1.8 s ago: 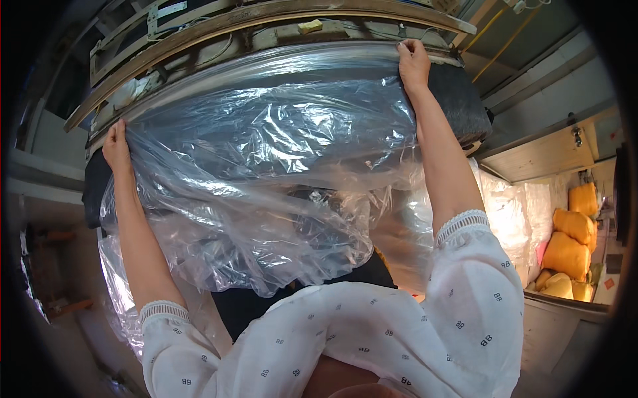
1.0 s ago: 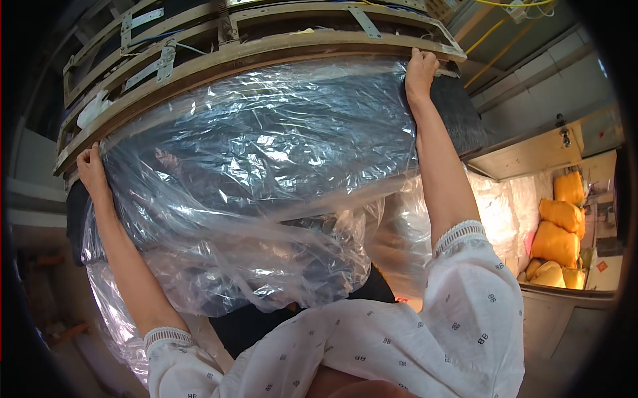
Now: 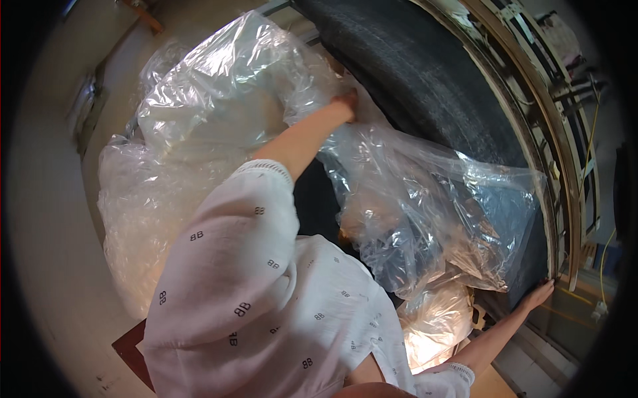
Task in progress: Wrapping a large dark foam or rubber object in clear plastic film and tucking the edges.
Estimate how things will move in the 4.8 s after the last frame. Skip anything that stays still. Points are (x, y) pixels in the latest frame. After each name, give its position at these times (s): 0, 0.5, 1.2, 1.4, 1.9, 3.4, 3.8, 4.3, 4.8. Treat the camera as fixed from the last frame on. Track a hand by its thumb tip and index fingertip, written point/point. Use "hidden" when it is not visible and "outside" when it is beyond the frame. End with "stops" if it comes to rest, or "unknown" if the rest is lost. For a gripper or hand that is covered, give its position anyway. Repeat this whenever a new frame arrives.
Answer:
clear plastic bag: (419, 199) (350, 162) (252, 173) (282, 180) (244, 165) (131, 171) stops
clear plastic sheet: hidden hidden hidden hidden hidden (404, 297) (419, 313) (460, 347) (439, 264)
left hand: (355, 119)/(354, 96) (254, 112)/(260, 95) (106, 116)/(105, 106) (318, 117)/(311, 81) (151, 150)/(155, 141) (471, 99)/(478, 83) (487, 126)/(495, 112) (466, 313)/(470, 303) outside
right hand: (552, 282)/(548, 279) (551, 271)/(552, 270) (552, 281)/(554, 281) (539, 278)/(542, 280) (538, 288)/(540, 287) (431, 307)/(428, 309) (433, 352)/(433, 351) (548, 349)/(549, 345) (525, 293)/(532, 297)

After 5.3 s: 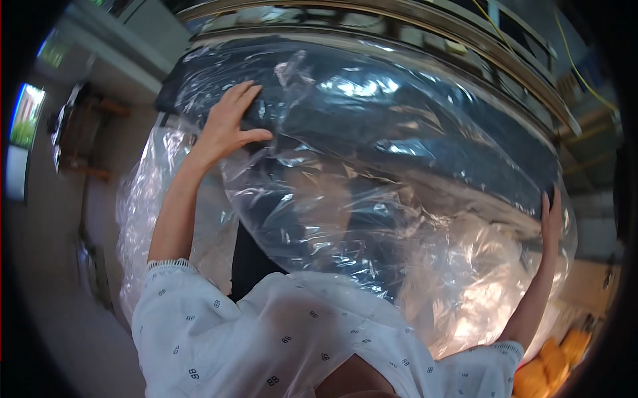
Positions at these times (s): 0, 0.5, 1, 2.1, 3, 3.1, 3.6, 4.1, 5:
clear plastic sheet: (379, 174) (356, 148) (337, 147) (313, 155) (233, 157) (195, 167) stops
clear plastic sheet: (164, 159) (164, 159) (164, 159) (162, 198) (153, 203) (153, 203) (155, 201) (140, 208) (152, 227)
left hand: (261, 125)/(252, 82) (232, 73)/(214, 62) (235, 64)/(218, 52) (164, 196)/(166, 203) (143, 193)/(148, 192) (152, 176)/(158, 177) (167, 175)/(171, 174) (170, 208)/(168, 211) (177, 224)/(172, 215)
right hand: (547, 196)/(556, 188) (556, 178)/(558, 164) (548, 152)/(555, 149) (476, 114)/(473, 94) (407, 73)/(401, 51) (342, 75)/(331, 56) (251, 140)/(248, 138) (204, 170)/(200, 170) (164, 250)/(164, 250)

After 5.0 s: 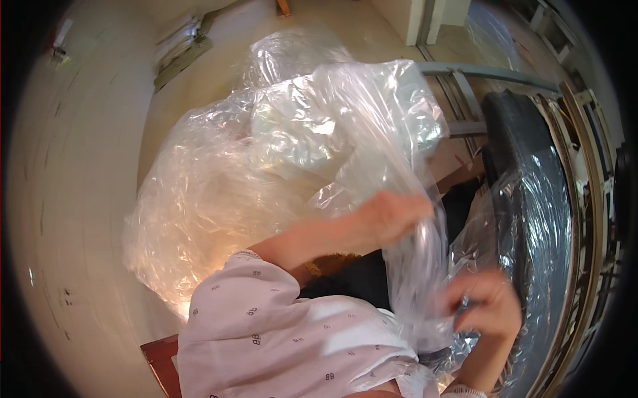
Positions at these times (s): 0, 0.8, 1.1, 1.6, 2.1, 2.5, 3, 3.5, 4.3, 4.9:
clear plastic sheet: (513, 244) (513, 244) (513, 244) (513, 244) (513, 244) (513, 244) (513, 244) (513, 244) (513, 244) (476, 262)
clear plastic sheet: (389, 184) (460, 397) outside outside (461, 337) (457, 335) (498, 336) (502, 314) (500, 302) (494, 312)
left hand: (413, 223)/(427, 218) (516, 367)/(521, 365) (518, 375)/(517, 371) outside/(511, 397) (579, 224)/(579, 223) (490, 304)/(484, 300) (531, 301)/(548, 290) (560, 184)/(561, 154) (543, 144)/(538, 136) (542, 133)/(538, 125)
right hand: (455, 317)/(442, 300) outside outside outside outside outside (515, 397)/outside outside (510, 393)/(510, 391) (512, 396)/(514, 394)

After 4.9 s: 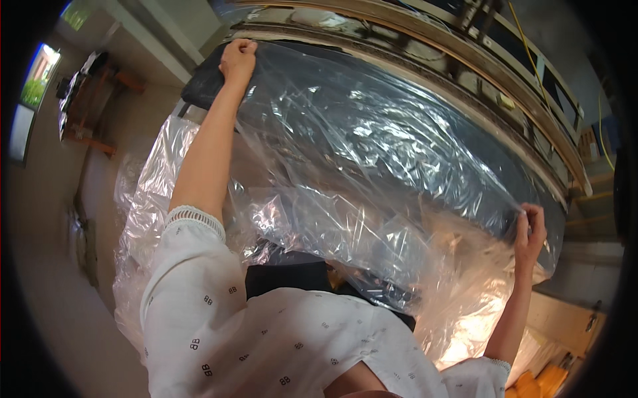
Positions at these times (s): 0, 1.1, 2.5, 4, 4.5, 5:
clear plastic sheet: (384, 159) (432, 214) (413, 182) (436, 198) (450, 253) (364, 258)
clear plastic sheet: (364, 199) (430, 234) (413, 208) (443, 224) (480, 299) (370, 286)
left hand: (256, 45)/(250, 45) (195, 54)/(188, 56) (223, 35)/(218, 36) (216, 22)/(211, 19) (536, 240)/(540, 228) (32, 187)/(32, 177)
right hand: (523, 215)/(522, 213) (569, 234)/(568, 223) (565, 200)/(564, 198) (562, 234)/(557, 240) (556, 272)/(558, 265) (509, 244)/(517, 236)

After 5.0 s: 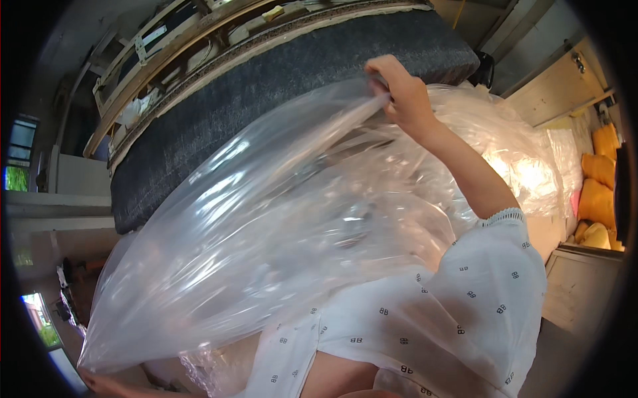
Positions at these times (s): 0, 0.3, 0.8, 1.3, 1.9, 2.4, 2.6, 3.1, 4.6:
clear plastic sheet: (289, 219) (299, 232) (355, 122) (312, 125) (249, 126) (304, 94) (337, 78) (307, 89) (280, 115)
clear plastic sheet: (304, 234) (308, 242) (349, 161) (319, 176) (261, 210) (274, 190) (258, 208) (341, 168) (326, 214)
left hand: (89, 368)/(85, 364) (85, 272)/(84, 268) (121, 196)/(120, 197) (115, 206)/(116, 207) (119, 173)/(121, 176) (117, 170)/(117, 170) (119, 167)/(116, 168) (118, 168)/(115, 170) (114, 178)/(110, 181)
right hand: (381, 87)/(371, 75) (472, 189)/(472, 181) (549, 9)/(546, 6) (438, 31)/(436, 19) (287, 45)/(283, 32) (400, 145)/(370, 124) (521, 146)/(517, 129) unknown

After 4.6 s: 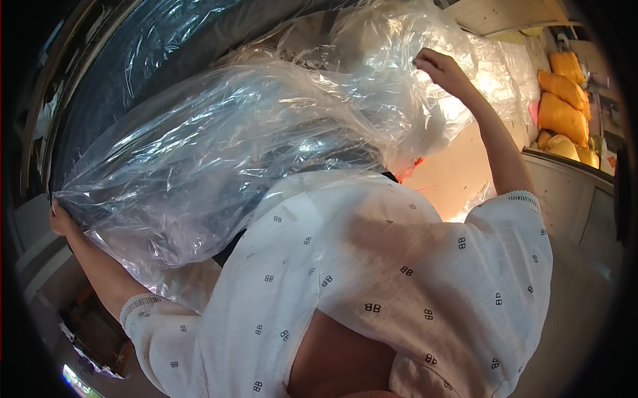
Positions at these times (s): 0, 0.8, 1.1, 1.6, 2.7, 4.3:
clear plastic sheet: (199, 55) (237, 41) (226, 46) (222, 50) (214, 41) (193, 66)
clear plastic sheet: (269, 139) (263, 95) (245, 94) (242, 111) (235, 84) (210, 93)
left hand: (54, 200)/(53, 206) (59, 200)/(58, 203) (60, 200)/(59, 204) (60, 198)/(59, 202) (59, 211)/(60, 212) (59, 253)/(60, 243)
right hand: (414, 67)/(416, 69) outside unknown

